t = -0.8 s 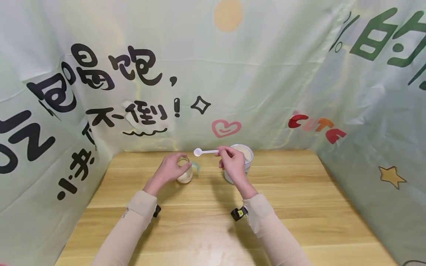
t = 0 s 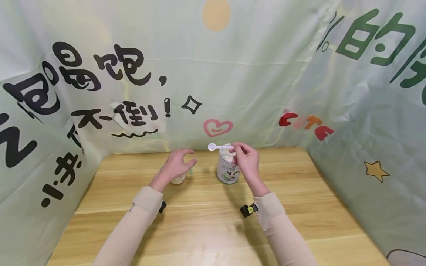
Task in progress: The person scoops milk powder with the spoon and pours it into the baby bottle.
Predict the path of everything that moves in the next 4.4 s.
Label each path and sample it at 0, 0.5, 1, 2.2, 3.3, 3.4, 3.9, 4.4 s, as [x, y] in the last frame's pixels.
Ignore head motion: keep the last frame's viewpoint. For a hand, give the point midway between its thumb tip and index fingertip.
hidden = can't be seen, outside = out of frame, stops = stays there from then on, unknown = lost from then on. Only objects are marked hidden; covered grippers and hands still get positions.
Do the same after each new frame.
small white plastic measuring spoon: [220, 147] [227, 147] [232, 148] [238, 152] [236, 156] stops
left hand: [199, 156] [208, 154] [220, 151] [227, 153] stops
right hand: [237, 145] [245, 145] [250, 146] [252, 150] [244, 154] stops

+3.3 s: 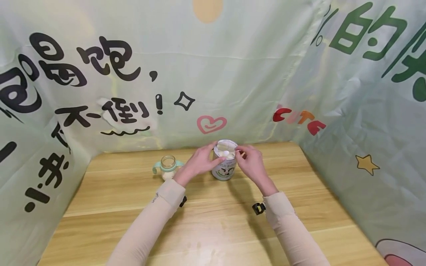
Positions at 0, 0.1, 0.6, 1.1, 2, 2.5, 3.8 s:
small white plastic measuring spoon: [231, 153] [231, 154] [229, 153] [230, 153] [233, 149] [233, 148] [214, 145]
left hand: [224, 149] [224, 149] [224, 150] [224, 150] [225, 150] [224, 150] [205, 149]
right hand: [239, 151] [239, 151] [236, 152] [238, 149] [248, 145] [248, 145] [230, 140]

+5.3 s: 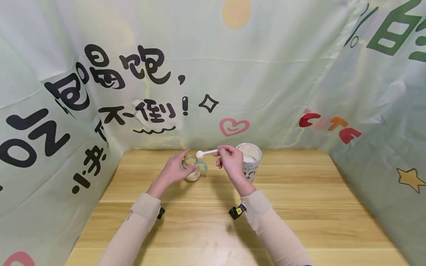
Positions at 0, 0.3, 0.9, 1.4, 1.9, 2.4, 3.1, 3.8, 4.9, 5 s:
small white plastic measuring spoon: [208, 152] [205, 152] [201, 152] [199, 153] [198, 155] [198, 154] [198, 154] [198, 155] [199, 159] [199, 160]
right hand: [221, 148] [219, 149] [213, 148] [210, 150] [210, 152] [211, 153] [212, 154] [213, 156] stops

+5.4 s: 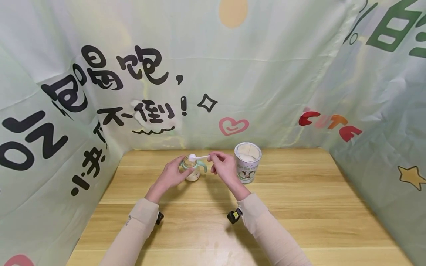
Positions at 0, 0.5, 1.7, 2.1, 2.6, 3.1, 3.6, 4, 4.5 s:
small white plastic measuring spoon: [199, 157] [204, 153] [230, 145] [239, 143] [250, 144] [255, 149] [255, 149] [254, 151] [252, 155]
left hand: [193, 163] [192, 162] [218, 152] [227, 150] [234, 149] [239, 149] [243, 151] stops
right hand: [213, 155] [219, 150] [246, 142] [256, 142] [266, 143] [271, 145] [268, 147] [265, 149] [259, 152]

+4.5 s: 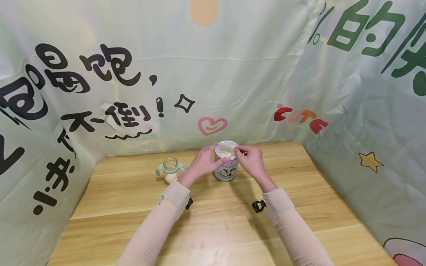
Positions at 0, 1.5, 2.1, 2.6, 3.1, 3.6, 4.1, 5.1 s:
small white plastic measuring spoon: [232, 153] [230, 155] [233, 152] [234, 148] [234, 147] [227, 144] [216, 143] [192, 150]
right hand: [239, 149] [237, 152] [243, 146] [246, 144] [248, 143] [243, 140] [231, 140] [207, 146]

